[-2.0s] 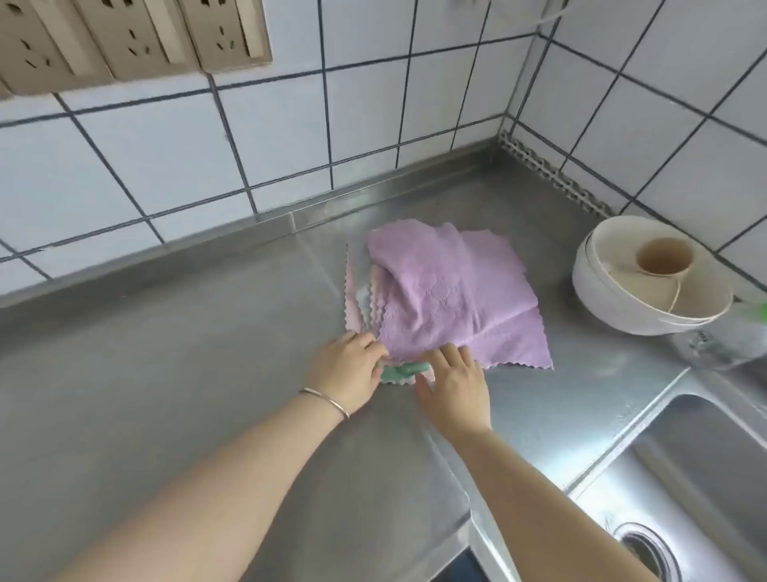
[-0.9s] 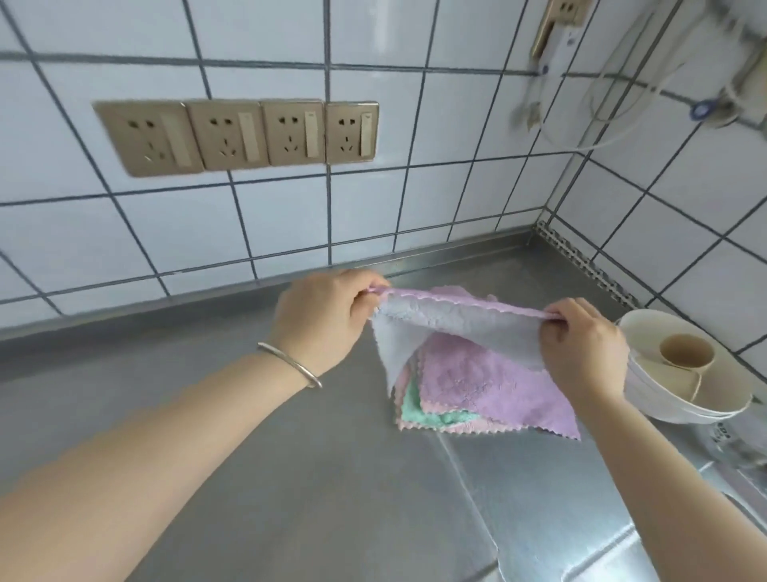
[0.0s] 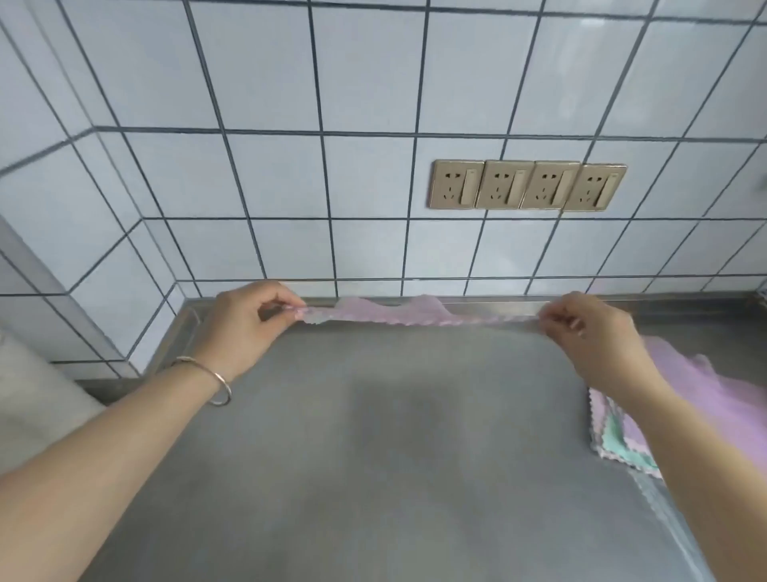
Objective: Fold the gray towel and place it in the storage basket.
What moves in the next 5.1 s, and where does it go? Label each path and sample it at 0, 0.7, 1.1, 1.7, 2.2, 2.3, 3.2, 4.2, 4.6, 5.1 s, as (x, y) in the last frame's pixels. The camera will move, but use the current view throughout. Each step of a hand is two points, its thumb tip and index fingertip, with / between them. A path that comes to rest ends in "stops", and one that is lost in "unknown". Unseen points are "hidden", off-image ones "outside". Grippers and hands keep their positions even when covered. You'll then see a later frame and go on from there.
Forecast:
purple and gray towel: (413, 313) (415, 464) (412, 469) (416, 458) (416, 455) (416, 457) (424, 493) (419, 479) (421, 478) (397, 474)
left hand: (302, 309)/(309, 311) (317, 451)/(314, 442) (338, 391)/(337, 405) (355, 434)/(355, 417) (352, 549)/(377, 527) (342, 545)/(368, 524) (337, 480)/(342, 481) (338, 449)/(319, 443) (431, 492)/(416, 448) (446, 454)/(433, 440)
right hand: (541, 321)/(538, 321) (495, 454)/(489, 449) (478, 399)/(474, 407) (461, 427)/(461, 409) (464, 545)/(445, 541) (485, 536)/(459, 532) (503, 478)/(501, 478) (488, 436)/(506, 443) (494, 479)/(514, 484) (473, 492)/(474, 480)

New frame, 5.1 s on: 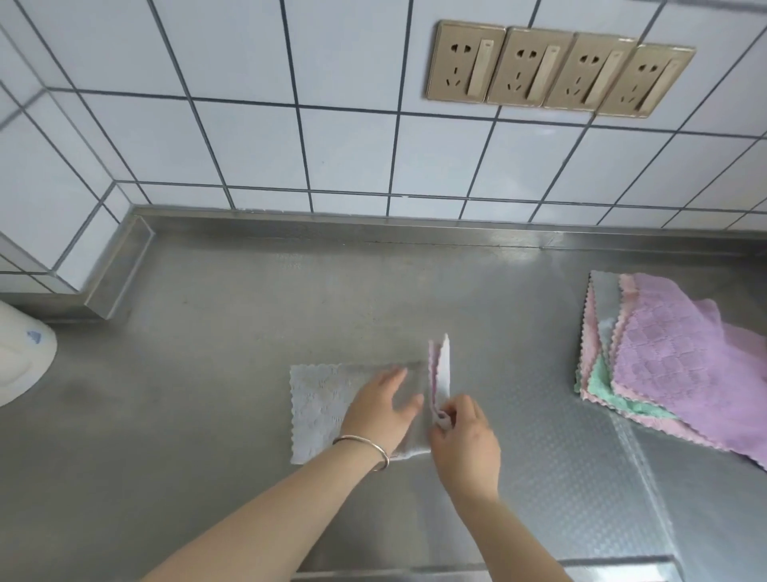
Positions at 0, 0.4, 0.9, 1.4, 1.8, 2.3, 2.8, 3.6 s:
purple and gray towel: (366, 406) (349, 397) (337, 410) (339, 407) (342, 407) (340, 414) (430, 425) hidden
left hand: (419, 391)/(408, 373) (336, 370)/(343, 389) (305, 393)/(291, 375) (338, 402)/(335, 394) (349, 412)/(345, 377) (309, 411)/(287, 411) (409, 391)/(421, 400) unknown
right hand: (444, 429)/(446, 419) (364, 463)/(357, 396) (376, 492)/(356, 390) (353, 427)/(357, 398) (354, 421)/(361, 368) (380, 410)/(382, 406) (482, 441)/(481, 469) unknown

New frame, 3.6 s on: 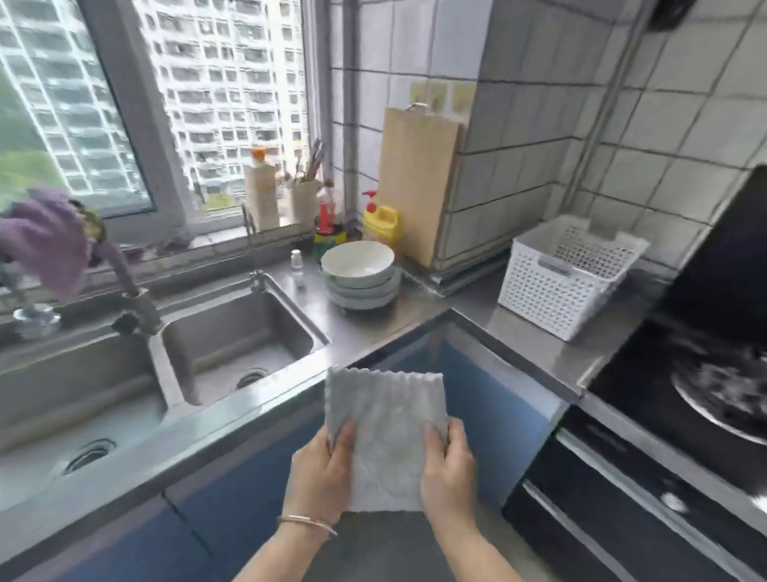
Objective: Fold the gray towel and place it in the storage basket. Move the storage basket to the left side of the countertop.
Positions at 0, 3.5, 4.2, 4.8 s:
purple and gray towel: (386, 439) (585, 248) hidden hidden
left hand: (350, 418)/(360, 441) (599, 237)/(600, 238) (549, 239)/(520, 242) (524, 252)/(537, 258)
right hand: (428, 421)/(421, 430) (596, 226)/(591, 230) (637, 242)/(638, 233) (603, 227)/(606, 233)

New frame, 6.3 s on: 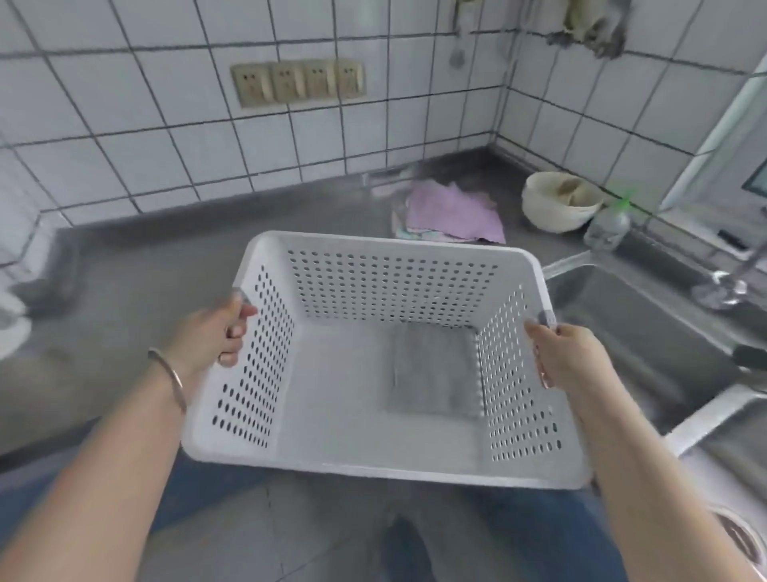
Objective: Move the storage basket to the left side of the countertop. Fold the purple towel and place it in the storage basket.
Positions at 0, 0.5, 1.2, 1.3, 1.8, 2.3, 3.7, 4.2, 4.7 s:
white perforated storage basket: (386, 362) (249, 289) (147, 238) (143, 236) (136, 243) (101, 237) stops
purple and gray towel: (453, 212) (453, 212) (453, 212) (453, 212) (453, 212) (453, 212) (447, 223) (419, 193) (313, 198)
left hand: (246, 291)/(257, 313) (93, 256)/(97, 270) outside/(3, 200) outside/(0, 199) outside (65, 147)/(50, 139) (406, 221)/(408, 228) (369, 141)/(371, 151) (241, 124)/(244, 129)
right hand: (528, 321)/(535, 355) (322, 214)/(329, 228) (199, 167)/(203, 175) (193, 164)/(197, 174) (178, 170)/(184, 183) (166, 150)/(183, 158) (422, 222)/(420, 229) (466, 155)/(455, 153) (353, 128)/(356, 135)

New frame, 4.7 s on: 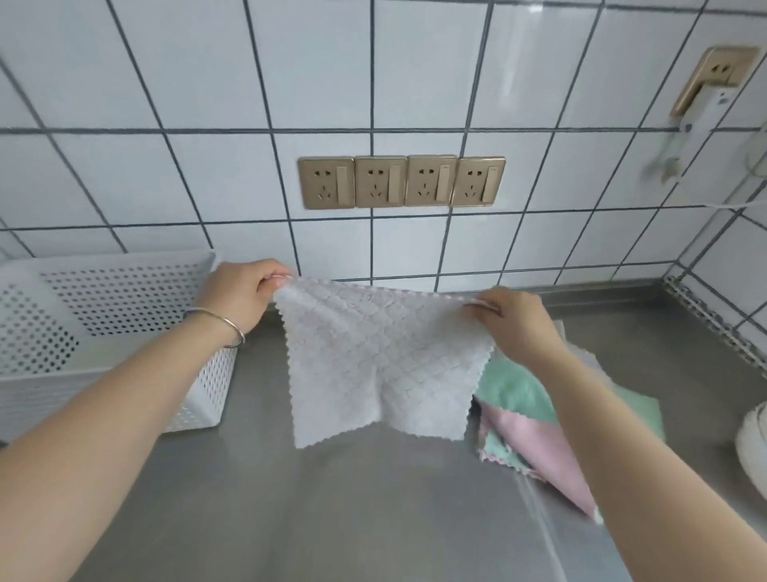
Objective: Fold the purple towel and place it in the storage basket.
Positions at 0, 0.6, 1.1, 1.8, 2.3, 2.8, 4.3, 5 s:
purple and gray towel: (381, 358) (341, 467) (345, 473) (344, 455) (346, 468) (343, 474) (357, 502) (352, 505)
left hand: (283, 272)/(289, 275) (255, 564)/outside (268, 412)/(270, 422) (275, 396)/(270, 396) outside/(324, 558) (246, 559)/(281, 538) (283, 465)/(270, 483) (385, 562)/(385, 522)
right hand: (471, 306)/(472, 311) (429, 521)/(417, 518) (430, 415)/(429, 415) (423, 397)/(431, 391) outside/(373, 560) (449, 553)/(421, 534) (447, 477)/(462, 483) (441, 538)/(446, 530)

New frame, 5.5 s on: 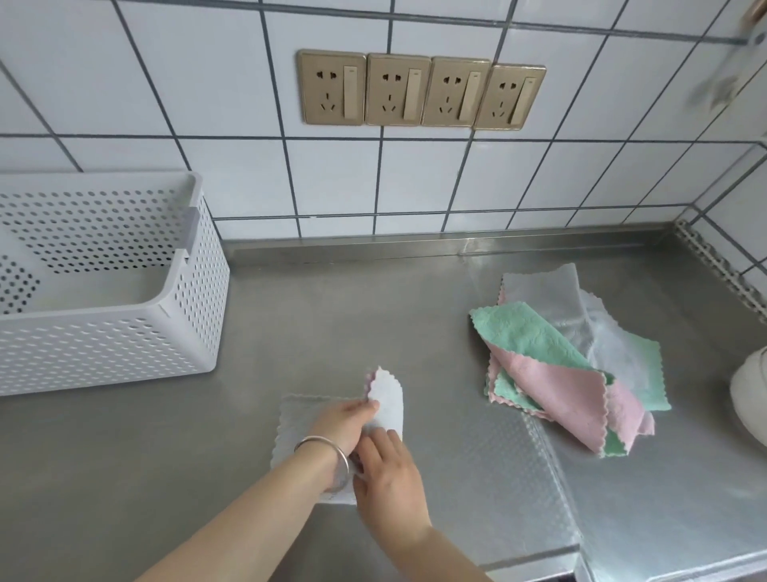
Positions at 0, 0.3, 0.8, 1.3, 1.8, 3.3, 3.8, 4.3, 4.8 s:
purple and gray towel: (348, 434) (333, 443) (319, 450) (321, 448) (326, 445) (1, 219) (72, 298) (77, 302) hidden
left hand: (379, 400)/(377, 418) (309, 407)/(317, 421) (278, 423)/(277, 438) (312, 447)/(305, 418) (327, 460)/(322, 425) outside unknown
right hand: (369, 474)/(356, 459) (353, 512)/(337, 438) (358, 492)/(338, 439) (331, 453)/(340, 432) (336, 453)/(344, 414) (35, 221)/(54, 225) (107, 296)/(102, 298) (98, 279)/(102, 284) (151, 212)/(141, 199)

